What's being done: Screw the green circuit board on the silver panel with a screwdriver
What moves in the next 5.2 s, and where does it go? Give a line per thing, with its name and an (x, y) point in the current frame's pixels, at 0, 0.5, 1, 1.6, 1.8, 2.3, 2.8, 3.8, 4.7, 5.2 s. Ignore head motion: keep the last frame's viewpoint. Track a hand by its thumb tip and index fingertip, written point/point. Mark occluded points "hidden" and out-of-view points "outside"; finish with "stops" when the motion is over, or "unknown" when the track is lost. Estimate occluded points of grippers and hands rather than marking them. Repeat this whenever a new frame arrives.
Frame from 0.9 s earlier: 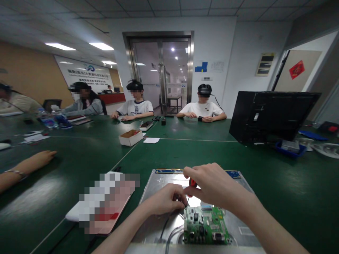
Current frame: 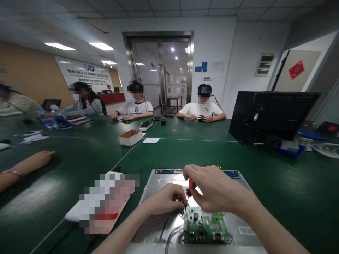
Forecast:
right hand: (193, 192)/(188, 185) (186, 190)/(190, 184) (189, 188)/(190, 184) (193, 191)/(187, 183) (188, 188)/(188, 183) (191, 190)/(186, 184) (190, 193)/(188, 188) (189, 186)/(186, 182) (184, 189)/(191, 185) (186, 189)/(184, 182)

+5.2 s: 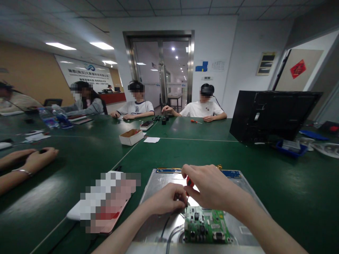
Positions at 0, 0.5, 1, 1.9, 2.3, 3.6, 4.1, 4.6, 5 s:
right hand: (187, 188)/(185, 182) (187, 186)/(185, 180) (184, 186)/(191, 185) (189, 188)/(187, 184) (184, 188)/(189, 187) (185, 190)/(188, 188) (190, 189)/(185, 182) (185, 186)/(189, 187) (187, 189)/(187, 185)

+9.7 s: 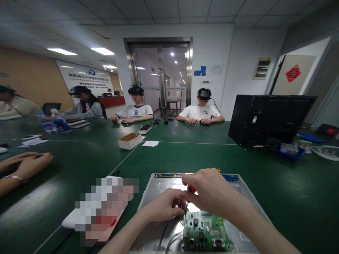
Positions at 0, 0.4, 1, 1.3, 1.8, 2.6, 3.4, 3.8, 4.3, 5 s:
right hand: (184, 194)/(190, 194) (185, 196)/(188, 193) (189, 194)/(184, 189) (184, 190)/(191, 192) (184, 194)/(187, 191) (185, 192)/(187, 190) (185, 193)/(187, 188) (187, 193)/(186, 186) (188, 190)/(189, 189) (184, 191)/(189, 188)

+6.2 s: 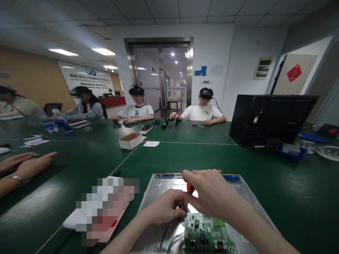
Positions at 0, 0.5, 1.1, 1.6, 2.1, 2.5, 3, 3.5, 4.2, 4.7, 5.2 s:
right hand: (186, 192)/(188, 189) (187, 189)/(189, 188) (189, 193)/(188, 187) (188, 190)/(187, 187) (187, 191)/(187, 186) (187, 190)/(187, 186) (189, 186)/(187, 183) (188, 192)/(188, 186) (190, 193)/(184, 185) (191, 192)/(188, 186) (190, 189)/(186, 185)

